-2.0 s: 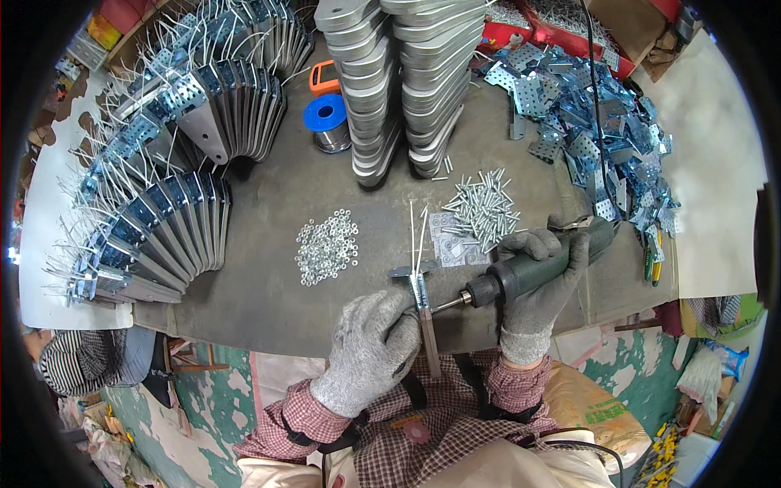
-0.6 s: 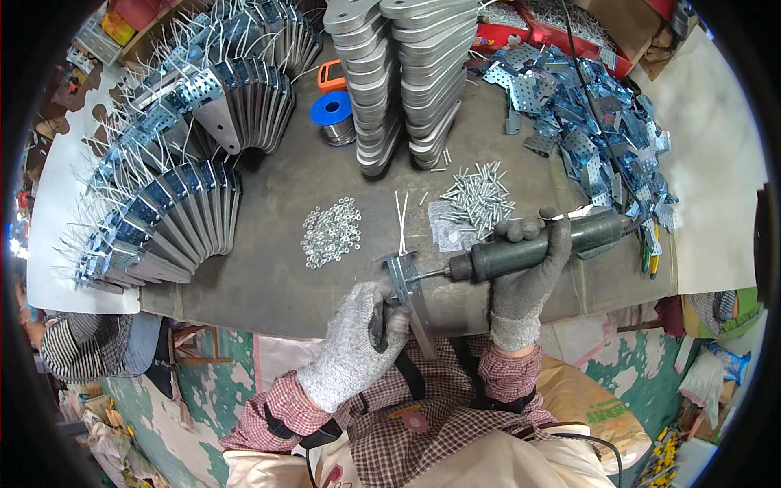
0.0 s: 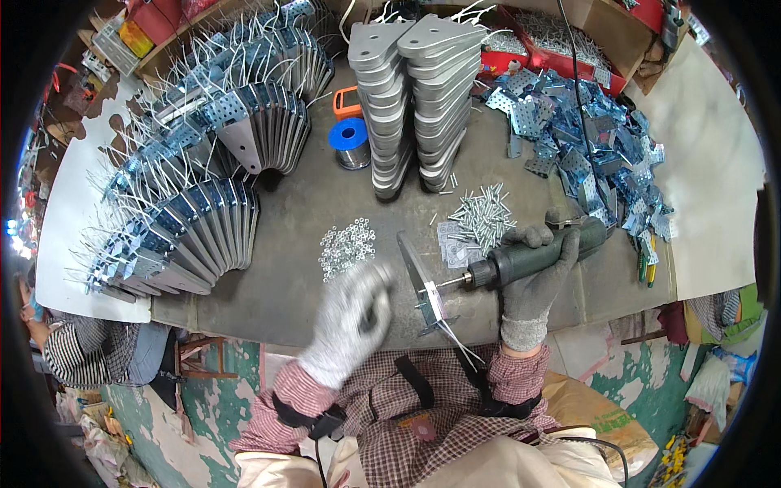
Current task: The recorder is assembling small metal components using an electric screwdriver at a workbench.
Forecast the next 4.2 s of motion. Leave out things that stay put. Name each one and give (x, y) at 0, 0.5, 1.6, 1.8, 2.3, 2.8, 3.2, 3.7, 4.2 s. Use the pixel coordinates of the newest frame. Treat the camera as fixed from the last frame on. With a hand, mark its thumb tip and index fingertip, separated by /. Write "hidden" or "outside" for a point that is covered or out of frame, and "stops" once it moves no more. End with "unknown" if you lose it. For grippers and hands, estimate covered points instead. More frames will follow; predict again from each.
dark green electric screwdriver: (531, 256) (529, 252) (519, 252) (512, 252) (522, 239) (586, 240) (595, 243) stops
wired triangular plate with blue brackets: (422, 287) (424, 291) (426, 286) (429, 286) (424, 292) (447, 303) (223, 129) hidden hidden
left hand: (385, 300)/(396, 280) (377, 283)/(377, 270) (421, 300)/(421, 289) (426, 307)/(432, 288) (418, 312)/(427, 290) (421, 332)/(444, 292) (253, 149)/(224, 143) (486, 27)/outside (494, 317)/(509, 225)
right hand: (577, 235)/(555, 217) (574, 231)/(550, 212) (562, 228)/(548, 228) (569, 232)/(553, 229) (559, 229)/(537, 212) (592, 263)/(601, 231) (576, 168)/(569, 140) (607, 201)/(620, 190) (566, 256)/(572, 236)

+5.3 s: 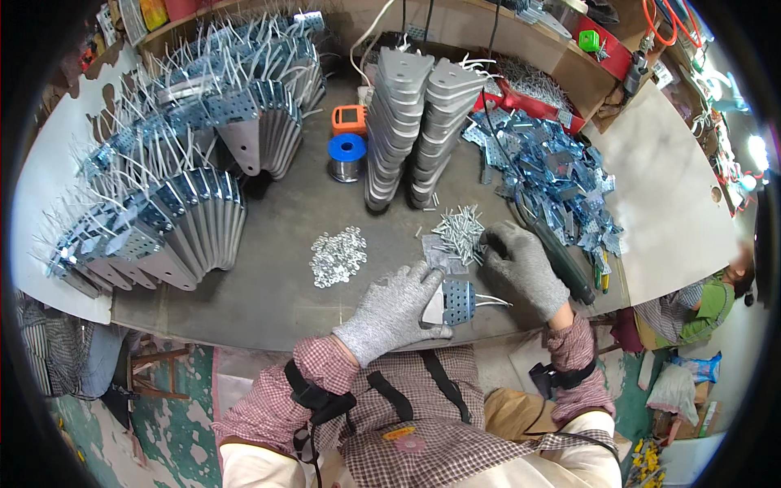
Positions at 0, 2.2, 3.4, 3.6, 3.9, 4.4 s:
triangular metal plate with white wires: (433, 305) (470, 302) (414, 316) (408, 317) (442, 272) (437, 299)
blue perforated metal bracket: (459, 301) (469, 283) (413, 301) (400, 301) (437, 258) (431, 280)
left hand: (448, 334)/(438, 267) (480, 168)/(465, 160) (368, 322)/(373, 289) (359, 320)/(365, 293) (359, 322)/(367, 294) (362, 325)/(370, 300)
right hand: (491, 252)/(488, 237) (468, 316)/(486, 273) (426, 336)/(409, 302) (429, 333)/(405, 300) (449, 300)/(446, 255) (439, 329)/(429, 282)

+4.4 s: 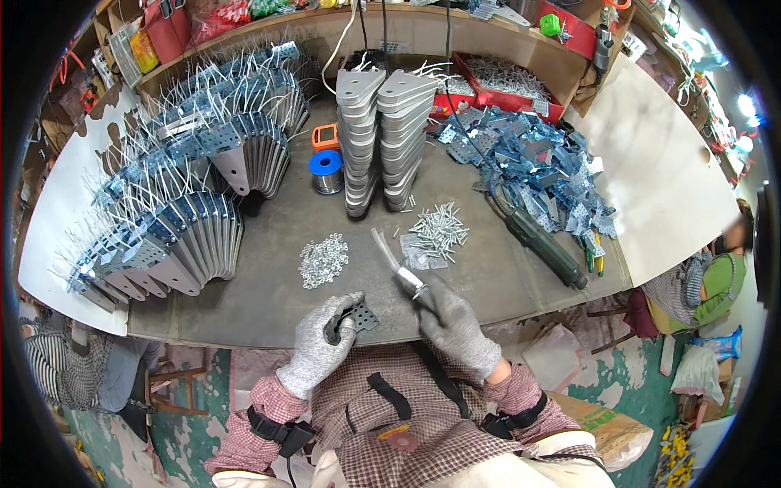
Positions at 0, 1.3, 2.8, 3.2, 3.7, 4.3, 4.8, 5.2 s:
dark green electric screwdriver: (543, 244) (543, 244) (556, 213) (479, 245) stops
triangular metal plate with white wires: (419, 293) (412, 318) (408, 306) (399, 312) (402, 307) (400, 315) (400, 314) (404, 309)
blue perforated metal bracket: (411, 276) hidden (410, 284) (397, 288) (401, 283) stops
blue perforated metal bracket: (362, 318) (401, 283) (393, 281) (385, 283) (389, 279) (385, 282) (385, 280) (389, 276)
left hand: (349, 322)/(355, 298) (383, 294)/(387, 261) (415, 348)/(393, 293) (410, 349)/(387, 297) (405, 345)/(388, 292) (341, 276)/(342, 261) (341, 270)/(340, 260) (394, 313)/(384, 297)
right hand: (424, 322)/(409, 277) (419, 319)/(403, 282) (566, 238)/(566, 220) (535, 243)/(516, 232) (530, 241)/(514, 234) (530, 241)/(513, 230) stops

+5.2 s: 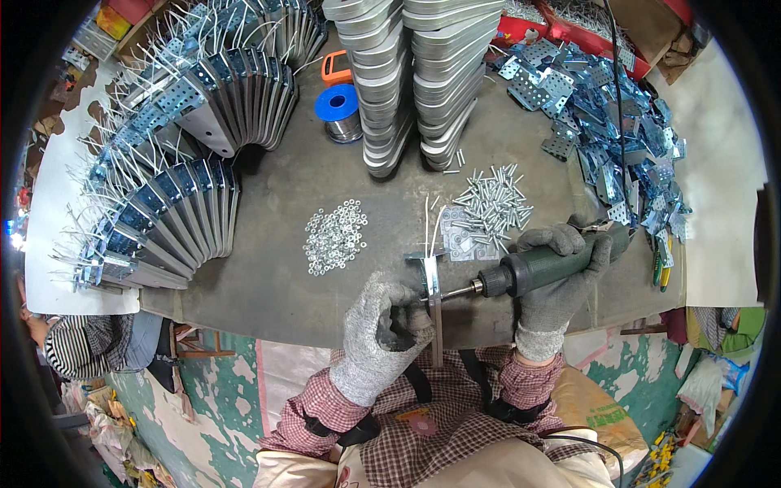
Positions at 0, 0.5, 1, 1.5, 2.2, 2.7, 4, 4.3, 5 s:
dark green electric screwdriver: (547, 265) (544, 267) (543, 271) (557, 263) (566, 268) (551, 257) (538, 258) (533, 259) (541, 250)
triangular metal plate with white wires: (436, 311) (437, 314) (435, 316) (430, 315) (428, 297) (418, 276) (417, 275) (414, 275) (411, 273)
blue perforated metal bracket: (437, 271) (438, 274) (434, 277) (430, 275) (437, 266) (436, 312) (435, 315) (433, 316) (429, 319)
blue perforated metal bracket: (421, 264) (421, 266) (424, 276) (417, 273) (416, 266) (424, 316) (427, 318) (424, 320) (420, 322)
left hand: (422, 312)/(411, 296) (432, 317)/(418, 300) (431, 322)/(425, 302) (411, 317)/(399, 282) (415, 336)/(418, 304) (355, 260)/(361, 238) (404, 318)/(411, 299) (412, 315)/(406, 295) (401, 324)/(414, 309)
right hand: (609, 242)/(587, 221) (606, 241)/(588, 231) (610, 245)/(594, 240) (601, 238)/(578, 217) (622, 249)/(600, 216) (599, 233)/(575, 207) (598, 235)/(572, 222) (594, 231)/(568, 215) (603, 242)/(573, 231)

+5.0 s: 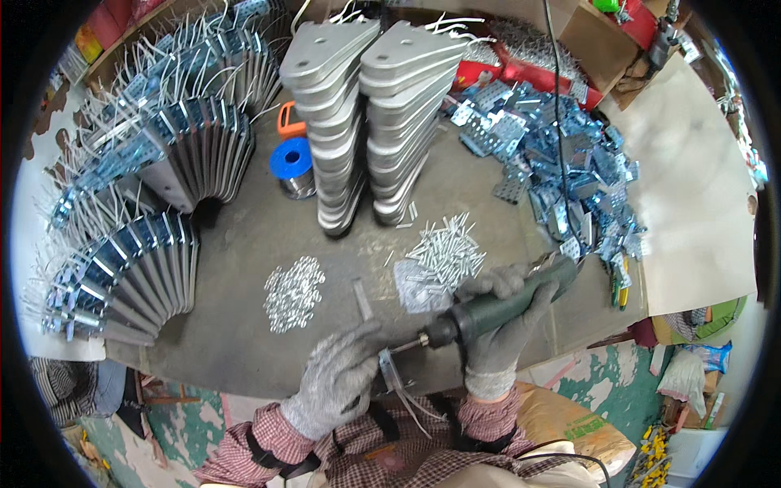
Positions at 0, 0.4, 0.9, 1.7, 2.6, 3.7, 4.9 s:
dark green electric screwdriver: (498, 306) (507, 302) (556, 251) (571, 276) stops
triangular metal plate with white wires: (372, 327) (388, 316) (388, 340) (219, 258) stops
blue perforated metal bracket: (393, 370) (411, 356) hidden hidden hidden hidden hidden
blue perforated metal bracket: (384, 372) hidden hidden (221, 219) stops
blue perforated metal bracket: hidden hidden hidden hidden (474, 351) (435, 350) (431, 347)
left hand: (367, 375)/(378, 361) (389, 369)/(407, 341) (359, 364)/(379, 331) (360, 62)/(325, 41) (411, 389)/(416, 310) (416, 387)/(413, 312) (421, 381)/(411, 307)
right hand: (559, 284)/(529, 277) (558, 283)/(538, 260) (568, 288)/(581, 247) (563, 150)/(564, 135) (486, 339)/(480, 314) (452, 294)/(460, 274) (431, 331)/(435, 309)

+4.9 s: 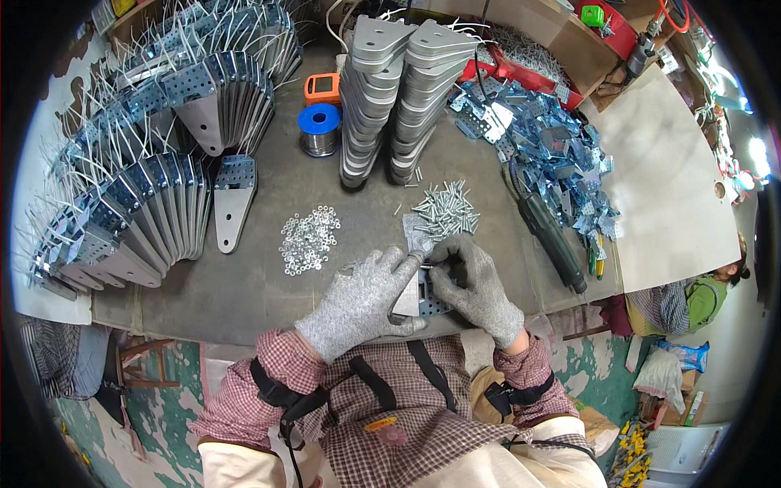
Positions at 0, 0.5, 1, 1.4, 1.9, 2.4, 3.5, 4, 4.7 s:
dark green electric screwdriver: (548, 238) (548, 238) (548, 238) (548, 238) (548, 238) (548, 238) (548, 238) (548, 238) (541, 223)
triangular metal plate with white wires: (406, 296) (404, 296) (406, 291) (405, 290) (515, 286) (503, 280) (414, 320) (414, 313) (409, 295)
blue perforated metal bracket: (432, 293) (433, 291) (435, 278) (436, 270) (521, 264) (505, 257) hidden hidden (410, 265)
blue perforated metal bracket: hidden hidden hidden hidden hidden (448, 194) (402, 278) (400, 272) (392, 263)
left hand: (423, 328)/(412, 257) (421, 327)/(410, 257) (422, 318)/(419, 248) (417, 317)/(424, 247) (505, 243)/(518, 219) (447, 194)/(447, 169) (384, 279)/(364, 267) (387, 283)/(378, 256) (417, 340)/(393, 280)
right hand: (433, 276)/(435, 255) (434, 274)/(438, 252) (460, 239)/(456, 221) (435, 313)/(427, 297) (497, 296)/(504, 273) (492, 296)/(509, 269) (423, 323)/(405, 271) (424, 319)/(404, 273) (547, 247)/(561, 223)

